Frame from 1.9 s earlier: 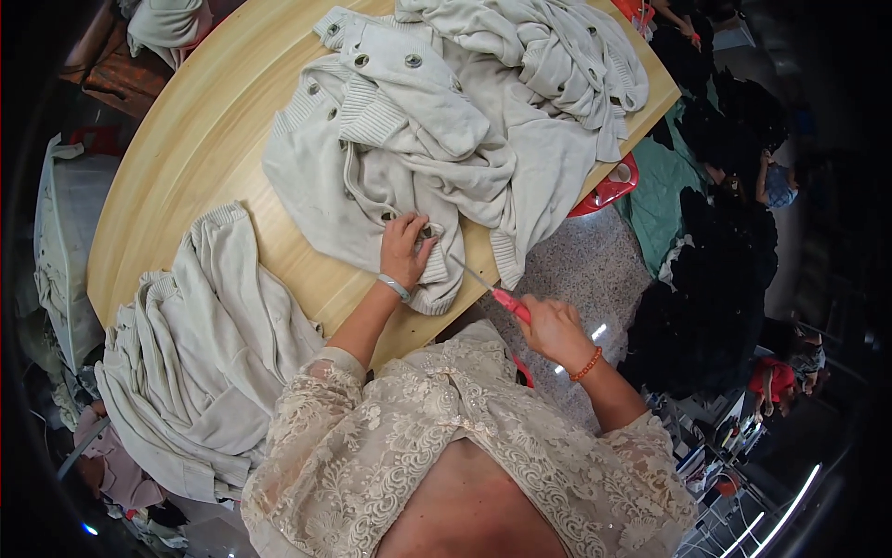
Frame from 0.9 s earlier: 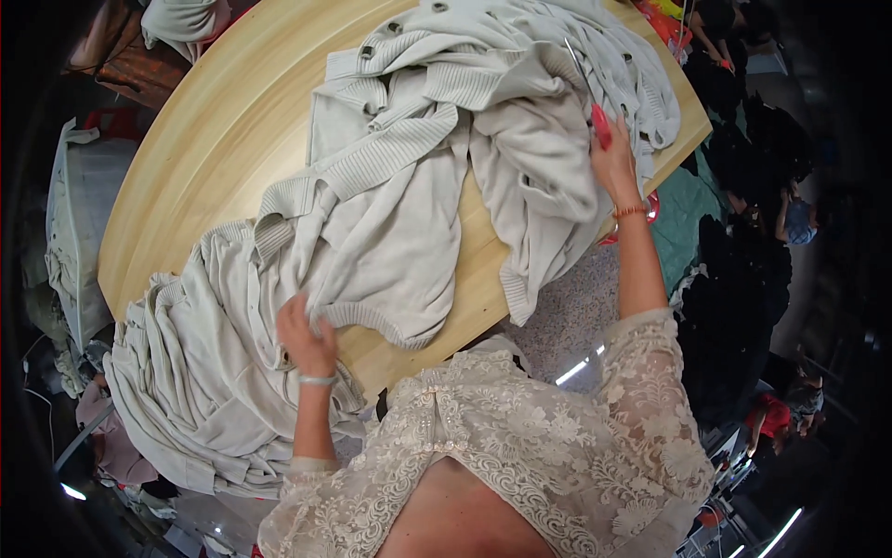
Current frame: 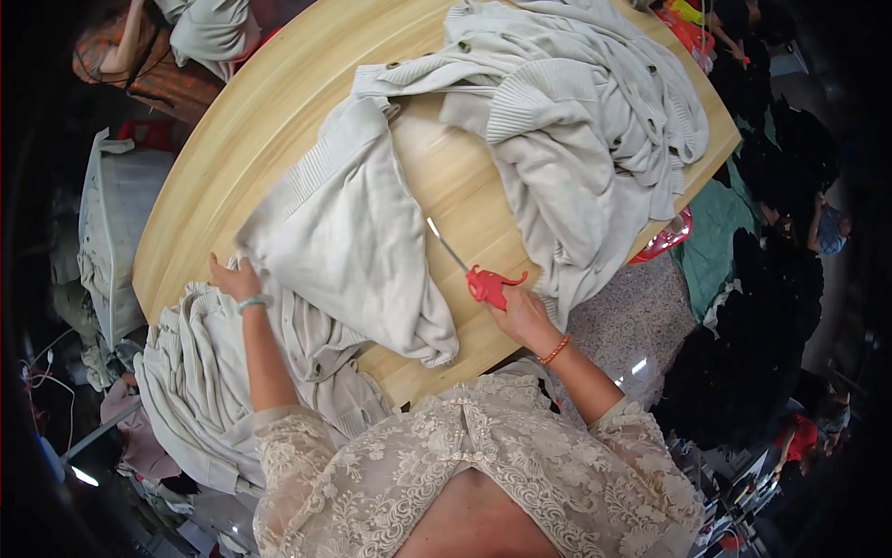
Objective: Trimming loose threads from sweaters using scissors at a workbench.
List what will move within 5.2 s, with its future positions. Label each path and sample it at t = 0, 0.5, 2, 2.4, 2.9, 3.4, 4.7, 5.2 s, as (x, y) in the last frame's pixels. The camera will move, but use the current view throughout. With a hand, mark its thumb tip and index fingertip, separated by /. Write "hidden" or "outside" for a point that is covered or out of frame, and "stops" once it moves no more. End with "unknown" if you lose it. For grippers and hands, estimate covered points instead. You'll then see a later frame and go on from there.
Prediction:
red air blow gun: (486, 287) (432, 317) (476, 331) (454, 349) (480, 286) (448, 345) (481, 308) (364, 212)
light grey buttoned sweater: (355, 237) (362, 242) (370, 239) (365, 231) (388, 223) (409, 231) (403, 234) (403, 236)
left hand: (240, 253)/(213, 248) (387, 156)/(360, 145) (298, 216)/(283, 212) (414, 211)/(395, 197) (319, 139)/(332, 133) (344, 175)/(337, 172) (326, 176)/(323, 168) (330, 181)/(324, 175)
right hand: (485, 302)/(497, 297) (443, 336)/(451, 321) (481, 348)/(486, 341) (459, 362)/(465, 347) (469, 306)/(481, 293) (468, 354)/(470, 344) (492, 308)/(487, 290) (381, 227)/(388, 218)

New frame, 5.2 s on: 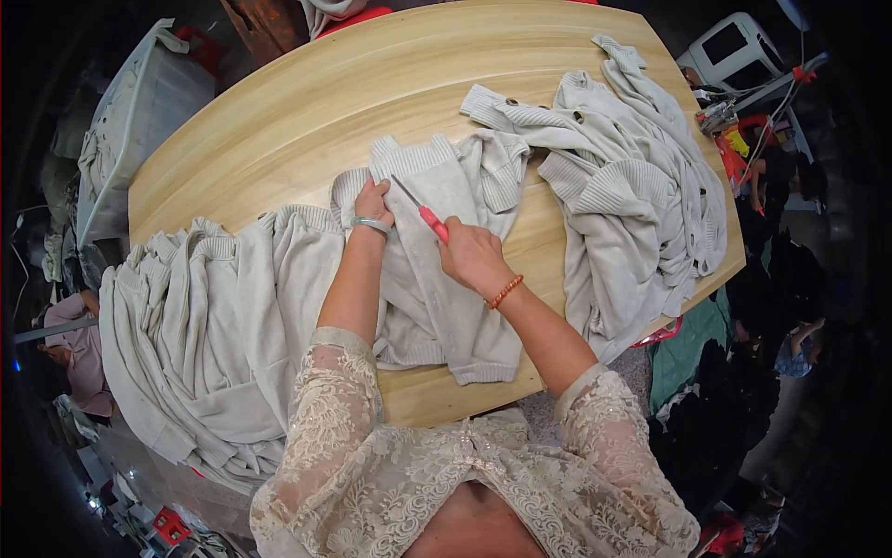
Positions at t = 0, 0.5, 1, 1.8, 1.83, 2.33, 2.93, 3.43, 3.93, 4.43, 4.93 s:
red air blow gun: (435, 225) (476, 306) (510, 382) (498, 376) (501, 376) (491, 396) (495, 385) (529, 395) (556, 422) (512, 358) (562, 419)
left hand: (387, 179)/(379, 170) (395, 176)/(393, 166) (436, 280)/(424, 244) (459, 382)/(470, 377) (462, 386)/(472, 380) (443, 336)/(437, 299) (445, 324)/(432, 287) (465, 343)/(460, 316) (484, 359)/(493, 339) (490, 362)/(497, 341) (474, 367)/(466, 341)
right hand: (447, 245)/(456, 239) (479, 324)/(490, 314) (513, 390)/(515, 377) (511, 392)/(514, 381) (513, 392)/(516, 380) (500, 410)/(502, 403) (506, 393)/(505, 385) (538, 407)/(538, 397) (559, 431)/(561, 421) (521, 374)/(527, 366) (570, 424)/(567, 409)

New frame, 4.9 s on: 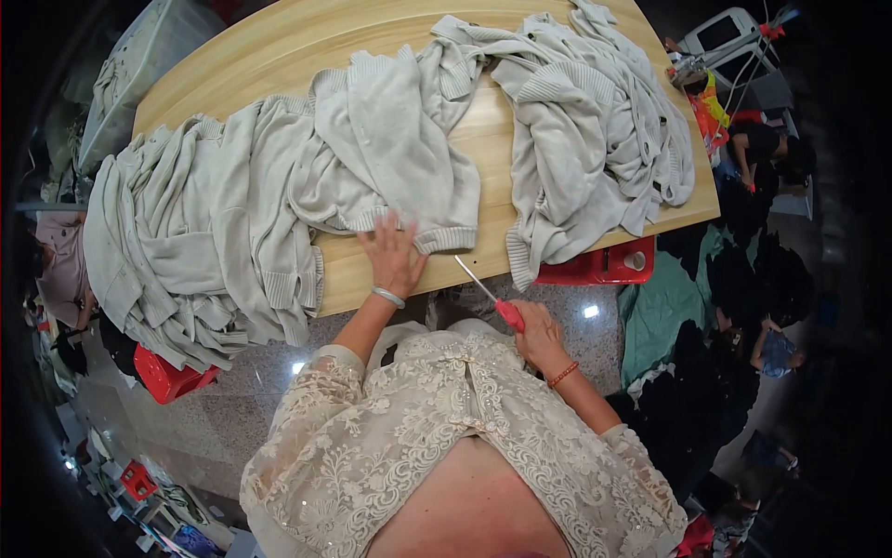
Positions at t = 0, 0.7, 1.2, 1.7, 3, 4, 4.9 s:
red air blow gun: (509, 315) (456, 225) (436, 214) (422, 199) (571, 180) (563, 201) (484, 134)
light grey buttoned sweater: (393, 153) (394, 168) (402, 159) (265, 262) (237, 157) hidden hidden
light grey buttoned sweater: (557, 146) (557, 146) (557, 146) (557, 146) (551, 143) (443, 122) (391, 126)
left hand: (420, 254)/(411, 220) (434, 275)/(440, 266) (432, 286)/(353, 176) (147, 305)/(124, 271) (401, 78)/(400, 75) (298, 149)/(301, 139) (321, 132)/(321, 118)
right hand: (518, 324)/(514, 304) (463, 244)/(460, 221) (425, 243)/(405, 208) (406, 216)/(411, 206) (555, 183)/(561, 192) (554, 204)/(558, 209) (487, 149)/(494, 150)

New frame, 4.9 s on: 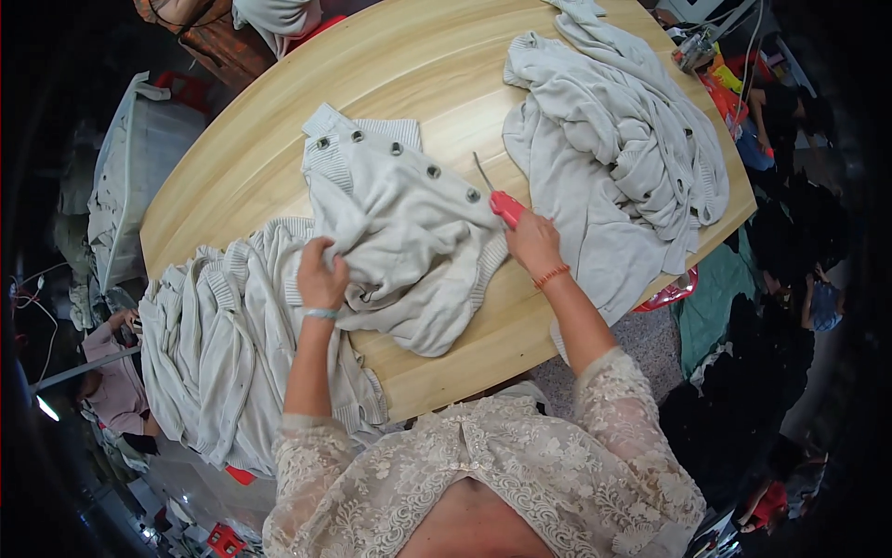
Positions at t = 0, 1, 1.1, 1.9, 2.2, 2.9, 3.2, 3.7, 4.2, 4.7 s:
red air blow gun: (506, 209) (514, 245) (509, 233) (510, 211) (533, 276) (529, 284) (527, 284) (510, 294) (432, 291) (478, 314)
light grey buttoned sweater: (404, 237) (436, 250) (436, 250) (436, 250) (436, 250) (424, 215) (429, 211) (437, 208) (441, 242) (450, 270)
left hand: (334, 259)/(328, 244) (464, 199)/(454, 165) (464, 199)/(455, 165) (465, 181)/(456, 145) (458, 176)/(452, 144) (406, 112)/(412, 105) (410, 110)/(410, 109) (413, 126)/(417, 122) (456, 184)/(457, 184) (457, 198)/(458, 199)
right hand: (513, 228)/(520, 225) (519, 255)/(526, 242) (514, 244)/(522, 234) (515, 220)/(527, 220) (537, 286)/(543, 276) (542, 290)/(540, 276) (540, 289)/(539, 276) (527, 301)/(524, 281) (443, 298)/(449, 277) (649, 306)/(645, 305)

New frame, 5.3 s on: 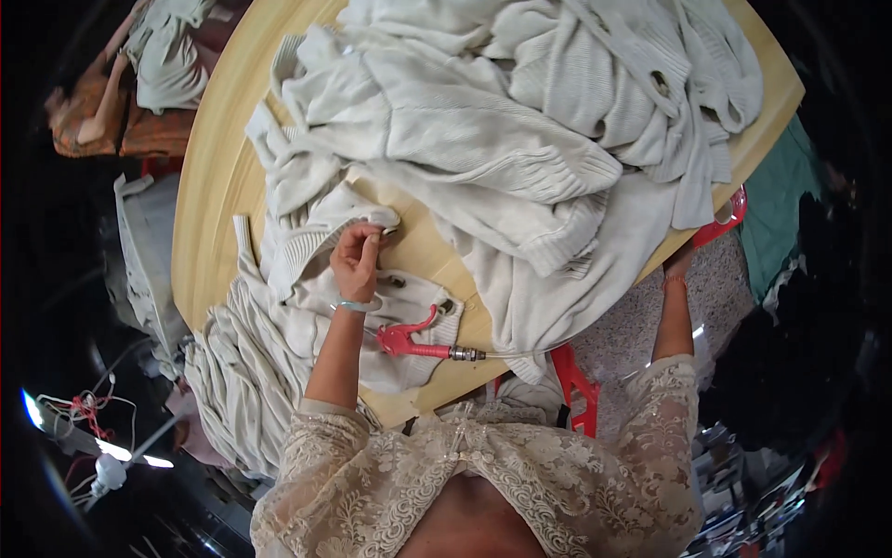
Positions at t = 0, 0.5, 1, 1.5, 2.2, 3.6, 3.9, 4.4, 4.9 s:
light grey buttoned sweater: (341, 286) (339, 285) (341, 287) (348, 283) (350, 284) (345, 288) (363, 281) (350, 259) (350, 259)
small black thread snips: (654, 278) (593, 323) (389, 249) (392, 248) (396, 240) (413, 228) (435, 287) (445, 285) (613, 293)
left hand: (371, 237)/(374, 232) (390, 233)/(392, 228) (394, 236)/(394, 231) (396, 244)/(392, 240) (395, 239)/(393, 238) (347, 195)/(316, 170) (353, 170)/(344, 154) (345, 220)/(317, 183) (390, 256)/(373, 215)
right hand: (670, 230)/(674, 221) (598, 334)/(596, 316) (415, 260)/(427, 248) (413, 251)/(426, 238) (418, 245)/(434, 237) (432, 238)/(436, 221) (448, 301)/(464, 281) (473, 294)/(466, 278) (613, 302)/(610, 271)

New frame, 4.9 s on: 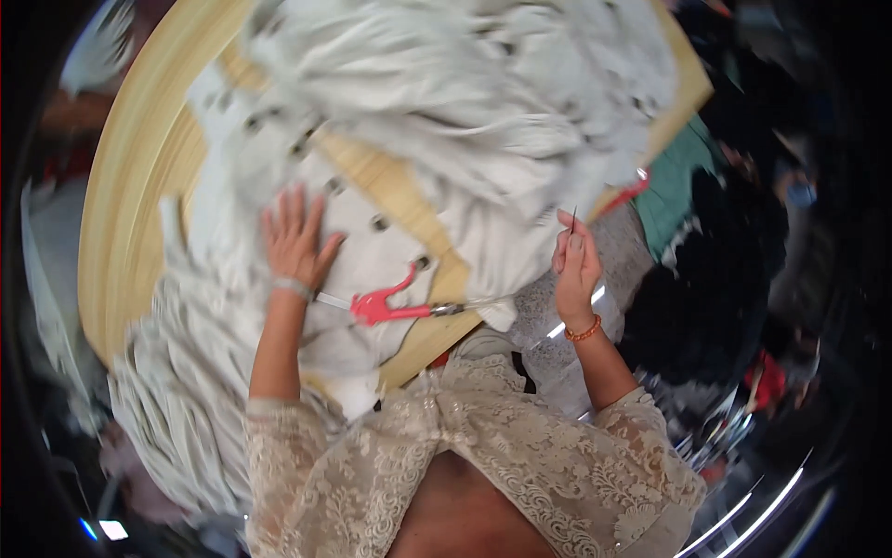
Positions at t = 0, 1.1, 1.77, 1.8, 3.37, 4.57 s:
red air blow gun: (376, 308) (376, 308) (368, 309) (367, 315) (496, 335) (462, 298)
small black thread snips: (573, 226) (594, 200) hidden hidden hidden hidden
left hand: (334, 235)/(318, 192) (311, 233)/(296, 197) (312, 299)/(296, 271) (309, 301)/(294, 273) (420, 294)/(419, 263) (351, 180)/(317, 143)
right hand: (569, 236)/(561, 214) (597, 205)/(601, 199) (406, 305)/(384, 281) (404, 308)/(382, 284) (514, 341)/(506, 325) (476, 303)/(486, 291)

